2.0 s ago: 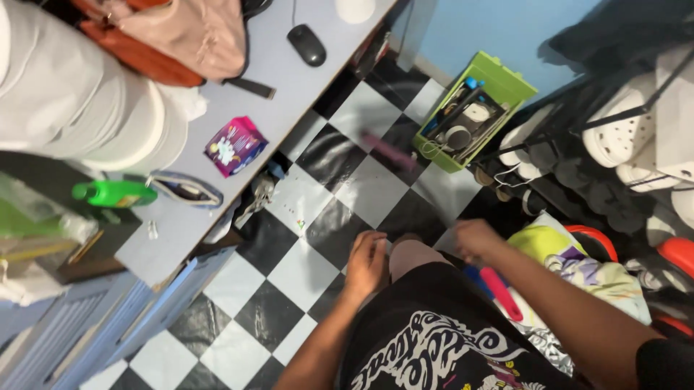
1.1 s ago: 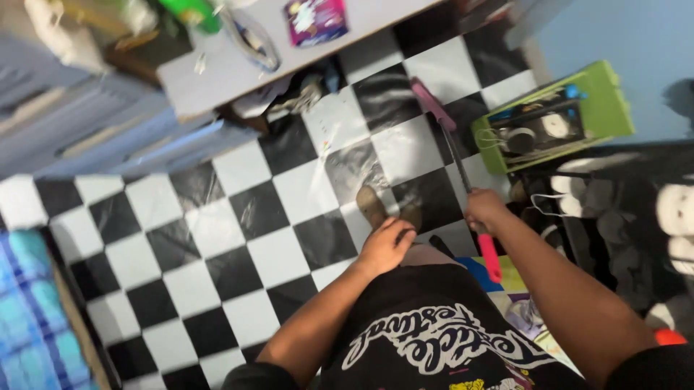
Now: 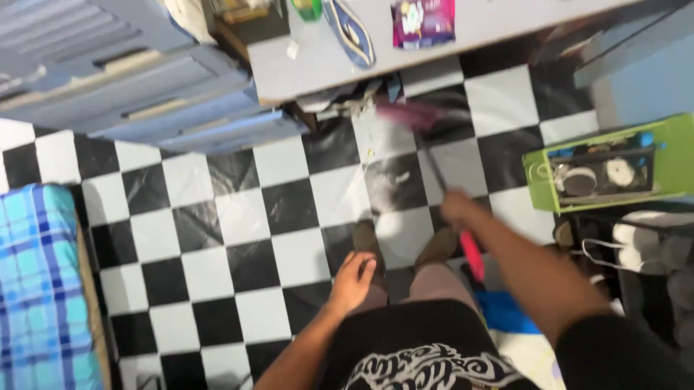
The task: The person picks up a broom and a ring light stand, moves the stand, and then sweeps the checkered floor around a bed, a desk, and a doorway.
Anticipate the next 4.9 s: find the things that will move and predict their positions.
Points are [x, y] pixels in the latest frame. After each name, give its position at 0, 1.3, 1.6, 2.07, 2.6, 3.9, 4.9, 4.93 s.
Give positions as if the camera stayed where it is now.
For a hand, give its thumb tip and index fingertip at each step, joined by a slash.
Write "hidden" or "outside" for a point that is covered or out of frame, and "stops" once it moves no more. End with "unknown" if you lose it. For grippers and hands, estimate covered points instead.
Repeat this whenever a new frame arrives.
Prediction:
pink broom with gray shaft: [437, 175] [396, 282] [430, 263] [310, 274] [329, 231] [256, 231] [260, 238] [258, 240]
left hand: [374, 261]/[372, 255] [351, 308]/[355, 301] [338, 305]/[343, 299] [266, 264]/[270, 255] [221, 284]/[226, 278] [150, 256]/[159, 252] [162, 268]/[171, 264] [162, 268]/[171, 264]
right hand: [447, 213]/[451, 214] [409, 313]/[405, 300] [435, 297]/[431, 297] [306, 310]/[306, 302] [325, 261]/[321, 267] [256, 258]/[257, 262] [261, 258]/[266, 260] [260, 263]/[265, 263]

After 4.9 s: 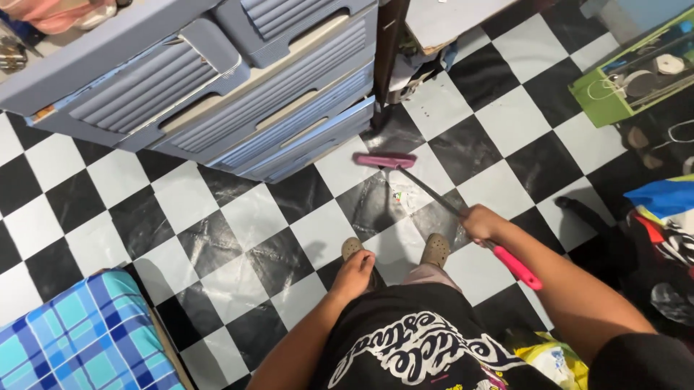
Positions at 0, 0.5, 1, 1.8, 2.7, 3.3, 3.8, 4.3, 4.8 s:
pink broom with gray shaft: [444, 204] [425, 214] [477, 247] [473, 292] [476, 337] [465, 290] [568, 273] [638, 183] [565, 250]
left hand: [372, 259]/[371, 256] [373, 253]/[370, 250] [370, 262]/[370, 258] [411, 292]/[411, 288] [446, 302]/[444, 299] [436, 283]/[435, 278] [496, 249]/[496, 245] [576, 216]/[572, 214] [557, 231]/[554, 228]
right hand: [463, 221]/[458, 223] [437, 248]/[439, 242] [490, 273]/[480, 271] [484, 337]/[476, 320] [480, 362]/[475, 351] [459, 309]/[451, 312] [576, 290]/[563, 284] [611, 214]/[608, 215] [570, 282]/[560, 278]

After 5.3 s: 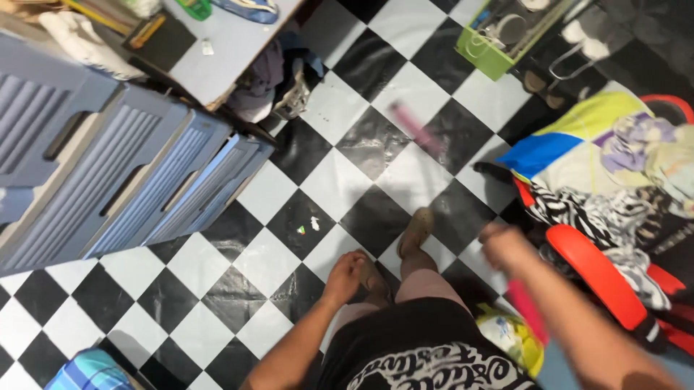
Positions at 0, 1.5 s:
pink broom with gray shaft: [472, 208] [404, 246]
right hand: [485, 250]/[477, 239] [413, 251]/[402, 267]

